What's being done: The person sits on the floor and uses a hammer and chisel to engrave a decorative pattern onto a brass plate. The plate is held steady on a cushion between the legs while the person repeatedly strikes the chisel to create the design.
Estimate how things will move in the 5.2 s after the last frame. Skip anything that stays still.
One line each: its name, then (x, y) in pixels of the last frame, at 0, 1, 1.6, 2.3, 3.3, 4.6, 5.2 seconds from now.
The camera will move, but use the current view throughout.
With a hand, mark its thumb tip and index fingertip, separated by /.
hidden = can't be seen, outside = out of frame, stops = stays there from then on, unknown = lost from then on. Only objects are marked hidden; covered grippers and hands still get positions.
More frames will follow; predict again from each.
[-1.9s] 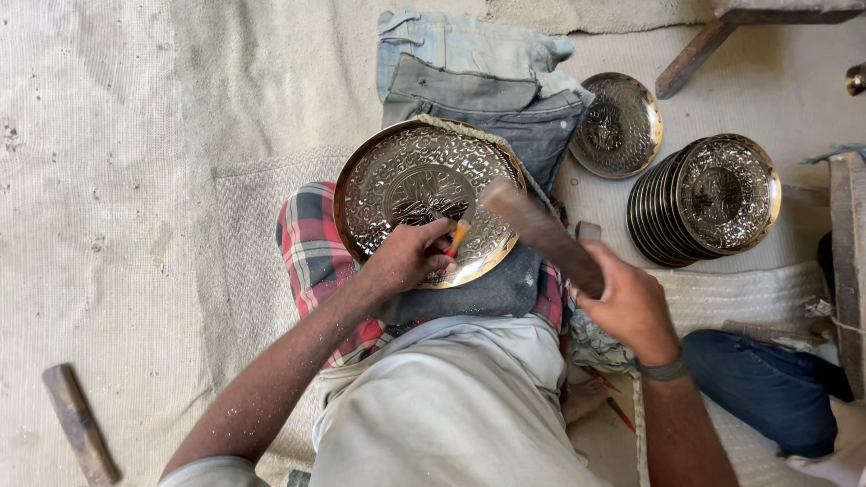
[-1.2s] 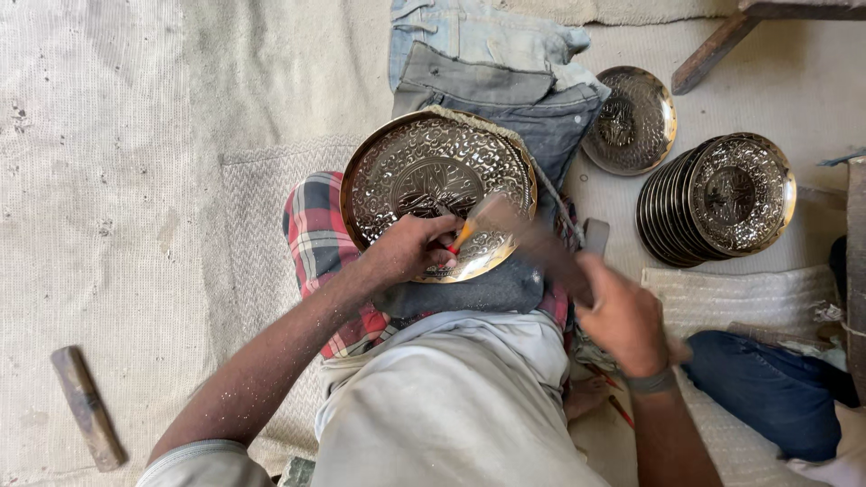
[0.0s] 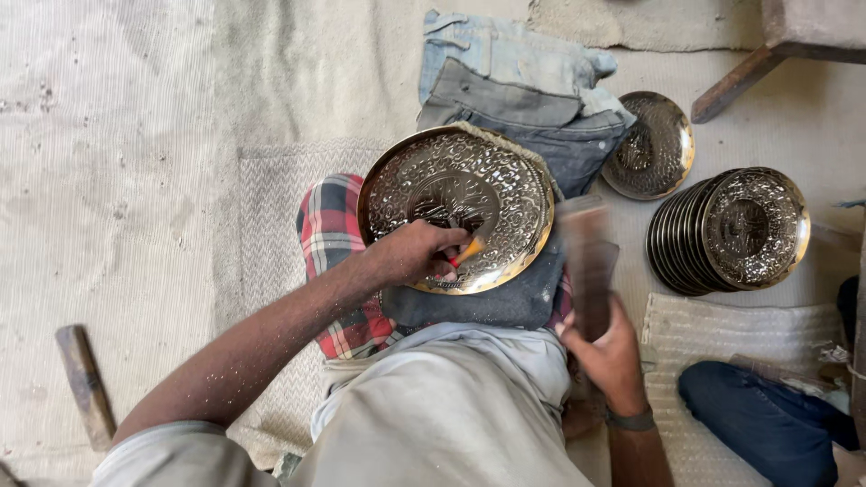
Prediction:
orange and red chisel: (461, 254) (454, 252) (497, 252) (513, 293) (510, 279) (501, 292) (492, 303)
wooden mallet stick: (590, 287) (536, 296) (596, 183) (635, 353) (641, 316) (646, 330) (609, 363)
left hand: (455, 277)/(472, 241) (444, 263)/(462, 243) (492, 277)/(503, 238) (504, 306)/(537, 286) (498, 296)/(523, 267) (485, 298)/(522, 286) (481, 307)/(511, 301)
right hand: (560, 324)/(577, 300) (547, 341)/(561, 298) (565, 244)/(602, 191) (613, 367)/(646, 332) (606, 347)/(631, 305) (592, 348)/(620, 315) (570, 370)/(593, 352)

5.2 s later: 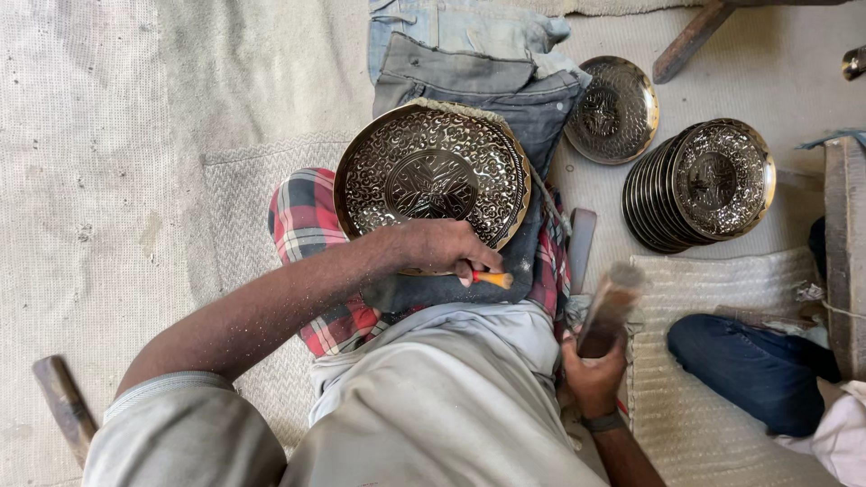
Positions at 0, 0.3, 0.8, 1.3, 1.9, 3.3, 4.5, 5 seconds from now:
large engraved brass plate: (432, 188) (432, 188) (432, 188) (432, 188) (446, 183) (450, 191) stops
orange and red chisel: (484, 277) (484, 274) (480, 253) (473, 241) (452, 213) (500, 277) (490, 241) (496, 271)
wooden mallet stick: (605, 323) (562, 309) (584, 282) (580, 254) (556, 173) (581, 317) (607, 242) (624, 310)
left hand: (474, 282)/(503, 273) (471, 278)/(502, 270) (463, 268)/(492, 241) (462, 263)/(479, 229) (452, 237)/(453, 203) (488, 283)/(518, 273) (481, 259)/(500, 224) (480, 280)/(515, 264)
right hand: (569, 336)/(589, 315) (564, 342)/(582, 315) (566, 320)/(586, 288) (580, 300)/(592, 254) (521, 221)/(553, 181) (580, 346)/(603, 318) (607, 290)/(612, 241) (576, 318)/(600, 296)

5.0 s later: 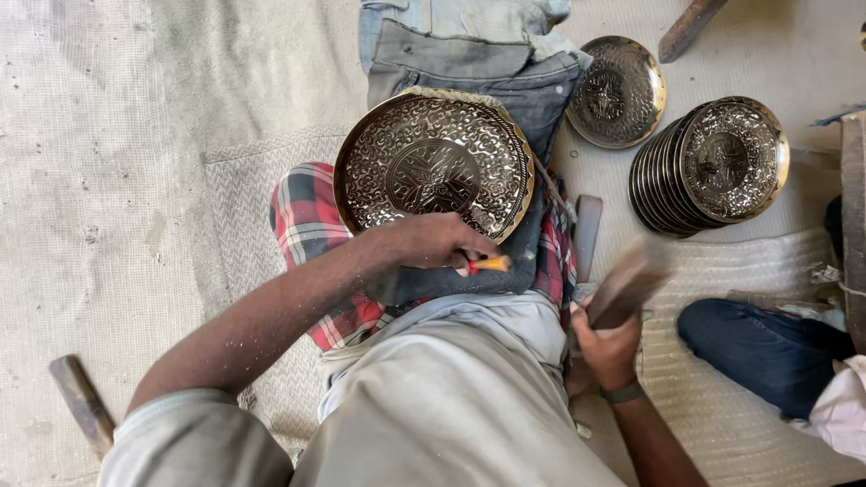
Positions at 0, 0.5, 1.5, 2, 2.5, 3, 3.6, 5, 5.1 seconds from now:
orange and red chisel: (483, 264) (474, 276) (466, 256) (460, 245) (460, 221) (459, 227) (459, 230) (452, 242) (453, 244)
wooden mallet stick: (618, 298) (558, 311) (557, 290) (569, 258) (588, 250) (589, 230) (612, 202) (549, 260) (563, 244)
left hand: (467, 273)/(502, 256) (463, 282)/(497, 276) (447, 268)/(482, 243) (446, 263)/(469, 237) (463, 243)/(459, 208) (464, 251)/(459, 209) (462, 255)/(461, 217) (450, 265)/(455, 235) (445, 263)/(454, 230)
right hand: (570, 308)/(593, 285) (562, 336)/(580, 313) (557, 332)/(572, 297) (562, 307)/(573, 267) (559, 299)/(586, 250) (594, 245)/(592, 188) (579, 263)/(588, 213) (568, 287)/(579, 239) (562, 291)/(571, 247)

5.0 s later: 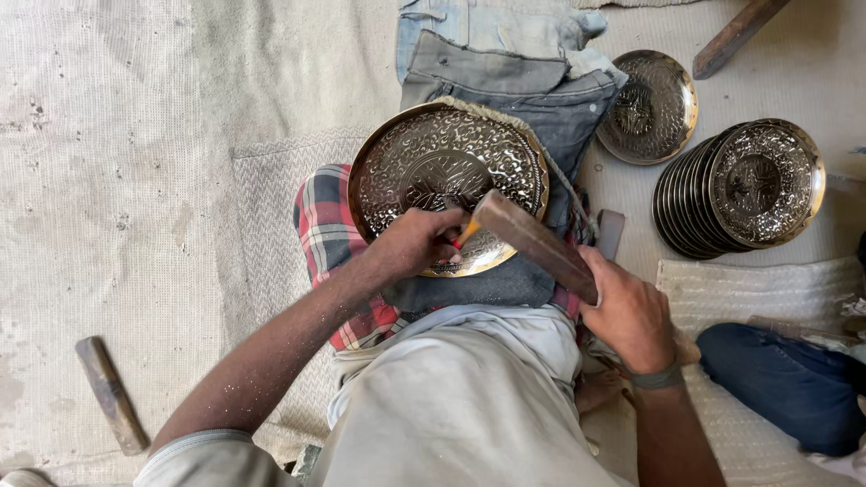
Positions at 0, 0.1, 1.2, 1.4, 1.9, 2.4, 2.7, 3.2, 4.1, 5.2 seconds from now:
orange and red chisel: (464, 235) (464, 237) (460, 239) (458, 241) (454, 239) (439, 227) (509, 246) (508, 257) (497, 272) (483, 244)
wooden mallet stick: (562, 262) (578, 248) (587, 263) (552, 274) (537, 277) (570, 100) (612, 219) (623, 297) (624, 307) (597, 274)
left hand: (460, 258)/(467, 229) (455, 256)/(467, 223) (450, 259)/(463, 226) (449, 263)/(461, 230) (443, 248)/(461, 227) (449, 246)/(439, 208) (497, 268)/(521, 231) (494, 273)/(523, 246) (486, 284)/(520, 267) (468, 265)/(493, 232)
right hand: (579, 292)/(595, 244) (572, 296)/(586, 252) (562, 305)/(579, 265) (561, 317)/(575, 272) (555, 317)/(569, 271) (552, 172)/(576, 115) (575, 267)/(605, 228) (603, 330)/(626, 294) (591, 335)/(617, 309) (606, 303)/(620, 255)

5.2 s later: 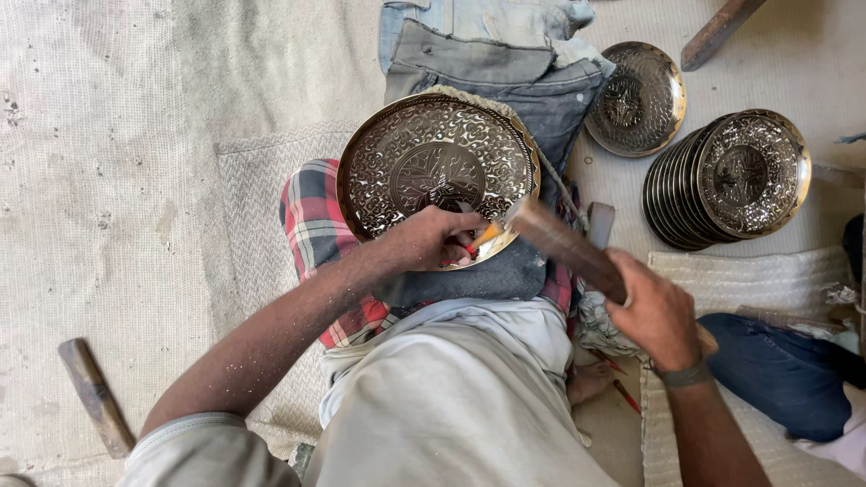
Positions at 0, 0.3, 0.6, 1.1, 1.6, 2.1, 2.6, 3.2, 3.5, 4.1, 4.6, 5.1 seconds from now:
large engraved brass plate: (438, 180) (438, 180) (438, 180) (438, 180) (466, 143) (469, 121) (467, 105) (466, 119) (465, 135) (452, 158) stops
orange and red chisel: (480, 239) (475, 241) (476, 270) (459, 184) (321, 28) outside outside (354, 23) (354, 56) (523, 223) (521, 246) (519, 241)
wooden mallet stick: (590, 265) (603, 259) (557, 300) (588, 263) (612, 104) outside outside (588, 64) (587, 59) (627, 293) (637, 300) (632, 282)
twisted beige rope: (479, 101) (479, 101) (479, 101) (479, 101) (479, 101) outside outside (482, 48) (488, 102) (457, 175) stops
left hand: (466, 260)/(489, 227) (463, 261)/(488, 226) (461, 277)/(494, 266) (455, 199)/(469, 188) (347, 40)/(329, 6) outside (365, 6)/outside (358, 34)/(352, 3) (359, 70)/(350, 38) (513, 243)/(541, 210) (505, 258)/(542, 240) (499, 257)/(540, 231)
right hand: (599, 293)/(612, 246) (588, 307)/(602, 259) (568, 329)/(597, 297) (560, 298)/(589, 267) (568, 154)/(590, 107) (564, 53)/outside (541, 36)/outside (560, 118)/(607, 65) (559, 124)/(589, 80) (595, 322)/(627, 296) (601, 312)/(626, 286) (609, 304)/(643, 280)

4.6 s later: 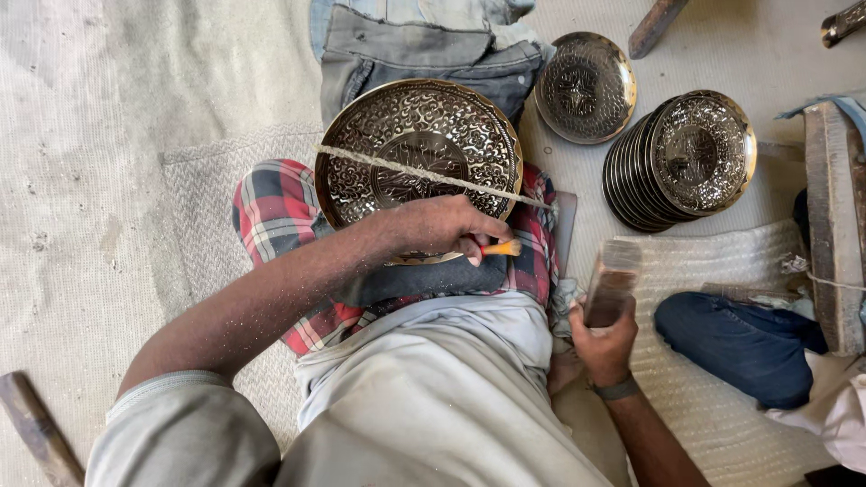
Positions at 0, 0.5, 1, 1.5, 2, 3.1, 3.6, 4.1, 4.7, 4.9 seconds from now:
large engraved brass plate: (419, 170) (419, 170) (419, 170) (449, 150) (448, 112) (425, 167) stops
orange and red chisel: (494, 249) (491, 244) (491, 250) (404, 168) (355, 37) (484, 234) (480, 239) (478, 236) (472, 224) (471, 224)
wooden mallet stick: (609, 294) (602, 277) (617, 279) (566, 134) (577, 35) (627, 265) (562, 260) (567, 253) (557, 245) (567, 242)
twisted beige rope: (422, 173) (422, 173) (422, 173) (467, 182) (454, 51) (432, 128) stops
left hand: (479, 262)/(513, 242) (473, 261)/(510, 234) (475, 259)/(509, 242) (381, 192)/(394, 160) (359, 77)/(349, 32) (471, 250)/(501, 222) (465, 252)/(497, 224) (462, 254)/(494, 222) (461, 242)/(482, 208) (459, 245)/(480, 209)
right hand: (576, 309)/(598, 281) (583, 300)/(612, 274) (580, 300)/(600, 273) (542, 176)/(563, 150) (545, 94)/(567, 63) (572, 289)/(589, 278) (570, 300)/(586, 260) (562, 288)/(578, 246) (576, 279)/(579, 232) (584, 281)/(586, 233)

